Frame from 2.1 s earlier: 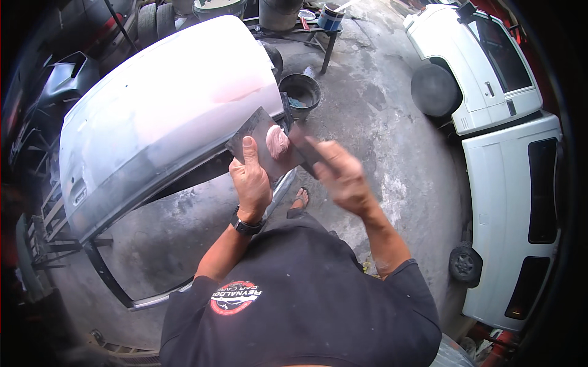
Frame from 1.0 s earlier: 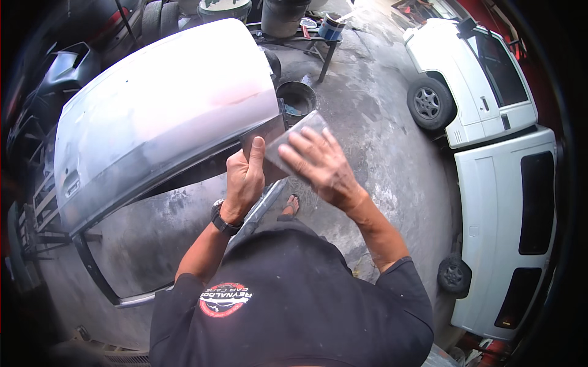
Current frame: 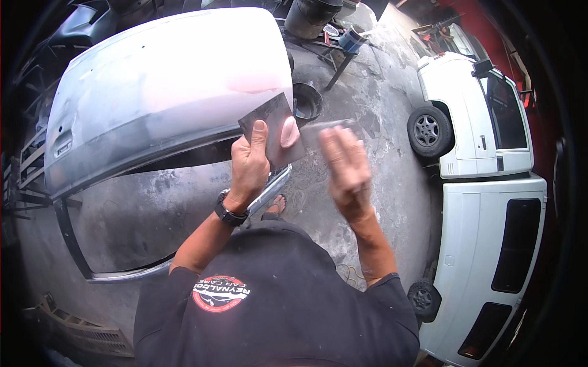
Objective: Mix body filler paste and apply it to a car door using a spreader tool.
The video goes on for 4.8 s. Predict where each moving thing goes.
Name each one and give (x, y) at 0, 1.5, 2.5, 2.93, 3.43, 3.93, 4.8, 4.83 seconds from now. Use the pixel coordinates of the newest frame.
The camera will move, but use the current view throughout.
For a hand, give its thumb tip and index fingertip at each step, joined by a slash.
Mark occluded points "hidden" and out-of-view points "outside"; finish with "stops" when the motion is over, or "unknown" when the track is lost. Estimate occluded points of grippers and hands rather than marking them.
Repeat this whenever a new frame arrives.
metal filler mixing plate: (273, 131) (255, 125) (273, 140) (280, 142) (278, 137) (271, 136) (302, 127) (299, 127)
metal spreader blade: (329, 127) (307, 165) (311, 155) (317, 137) (311, 149) (313, 153) (332, 143) (333, 143)
left hand: (260, 121)/(283, 127) (240, 116)/(260, 119) (269, 132)/(287, 136) (266, 128)/(285, 132) (272, 131)/(284, 148) (250, 119)/(272, 117) (296, 118)/(297, 137) (292, 115)/(295, 135)
right hand: (332, 163)/(327, 137) (306, 192)/(295, 169) (311, 174)/(303, 146) (324, 163)/(316, 136) (306, 170)/(294, 148) (316, 171)/(307, 146) (333, 165)/(320, 154) (335, 165)/(322, 157)

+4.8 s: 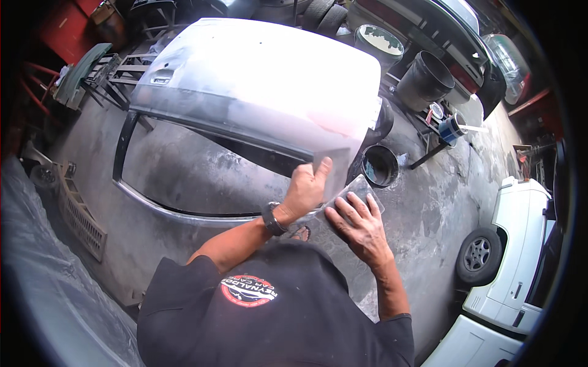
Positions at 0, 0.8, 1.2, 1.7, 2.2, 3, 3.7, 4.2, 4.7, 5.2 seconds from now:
metal filler mixing plate: (332, 171) (294, 134) (298, 120) (303, 121) (307, 124) (300, 127) (300, 126) (310, 133) (291, 108) (295, 101)
metal spreader blade: (355, 202) (349, 154) (330, 125) (340, 126) (338, 128) (321, 129) (360, 135) (351, 135) (328, 140) (349, 111)
left hand: (329, 156)/(327, 177) (285, 123)/(303, 127) (292, 113)/(308, 124) (293, 108)/(309, 113) (301, 117)/(314, 136) (292, 116)/(312, 119) (288, 116)/(306, 122) (302, 120)/(317, 127) (281, 97)/(301, 104) (281, 92)/(298, 93)
right hand: (345, 223)/(337, 207) (351, 167)/(347, 143) (329, 148)/(326, 125) (346, 142)/(335, 125) (338, 146)/(323, 127) (325, 149)/(319, 127) (357, 145)/(358, 134) (348, 144)/(343, 121) (325, 161)/(320, 137) (350, 130)/(342, 106)

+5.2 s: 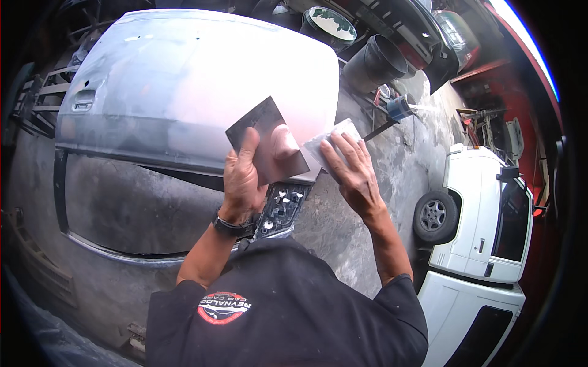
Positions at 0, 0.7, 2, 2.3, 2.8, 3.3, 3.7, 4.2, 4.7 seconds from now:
metal filler mixing plate: (268, 141) (250, 120) (136, 116) (136, 116) (137, 115) (139, 112) (160, 113) (242, 94) (185, 94)
metal spreader blade: (333, 145) (293, 144) (292, 43) (286, 37) (282, 55) (275, 97) (276, 147) (285, 104) (284, 83)
left hand: (248, 131)/(270, 128) (228, 113)/(244, 112) (128, 117)/(135, 106) (128, 116)/(136, 106) (128, 115)/(136, 104) (129, 111)/(138, 101) (145, 109)/(159, 99) (223, 91)/(244, 86) (165, 94)/(178, 87)
right hand: (333, 166)/(327, 141) (300, 160)/(283, 142) (301, 42)/(292, 38) (297, 39)/(290, 34) (295, 56)/(283, 53) (288, 108)/(275, 92) (284, 155)/(270, 136) (287, 119)/(271, 99) (301, 90)/(286, 79)

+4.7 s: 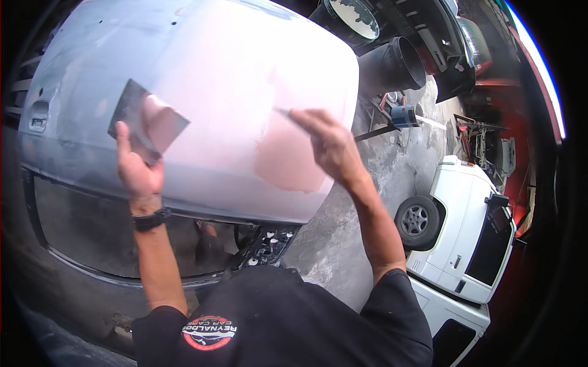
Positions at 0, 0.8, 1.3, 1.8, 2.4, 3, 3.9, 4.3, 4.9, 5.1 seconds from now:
metal filler mixing plate: (148, 122) (104, 152) (105, 151) stops
metal spreader blade: (292, 116) (305, 29) (293, 60) (271, 135) (313, 69) (308, 30) (291, 84) (269, 152) (305, 139) (326, 53)
left hand: (119, 128)/(139, 108) (93, 148)/(104, 133) (93, 148)/(103, 133) (94, 143)/(106, 127) stops
right hand: (315, 129)/(296, 112) (318, 34)/(311, 25) (308, 64)/(292, 59) (289, 153)/(271, 127) (326, 80)/(317, 69) (319, 36)/(315, 26) (306, 89)/(291, 78) (285, 168)/(269, 143) (318, 152)/(308, 131) (336, 63)/(327, 50)

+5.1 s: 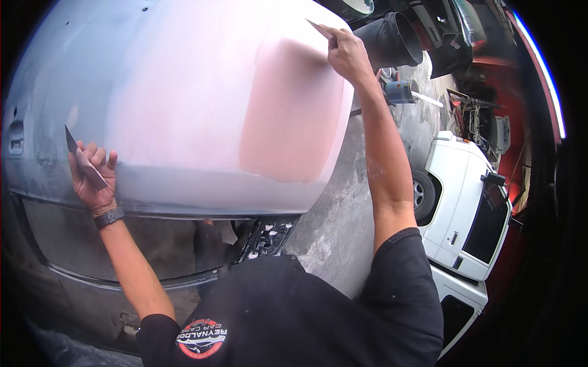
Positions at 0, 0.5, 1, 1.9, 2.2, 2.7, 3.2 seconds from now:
metal filler mixing plate: (84, 161) (83, 164) (84, 159) (107, 162) (175, 211) (237, 224) (266, 200)
metal spreader blade: (321, 29) (299, 4) (279, 71) (349, 173) (310, 200) (324, 239) (311, 234)
left hand: (70, 158)/(81, 141) (69, 161)/(79, 143) (69, 158)/(80, 139) (83, 166)/(100, 145) (143, 210)/(164, 191) (200, 226)/(235, 202) (236, 201)/(272, 180)
right hand: (333, 40)/(322, 26) (313, 11)/(303, 1) (298, 78)/(279, 66) (341, 183)/(337, 166) (315, 208)/(309, 187) (320, 243)/(317, 230) (302, 250)/(294, 234)

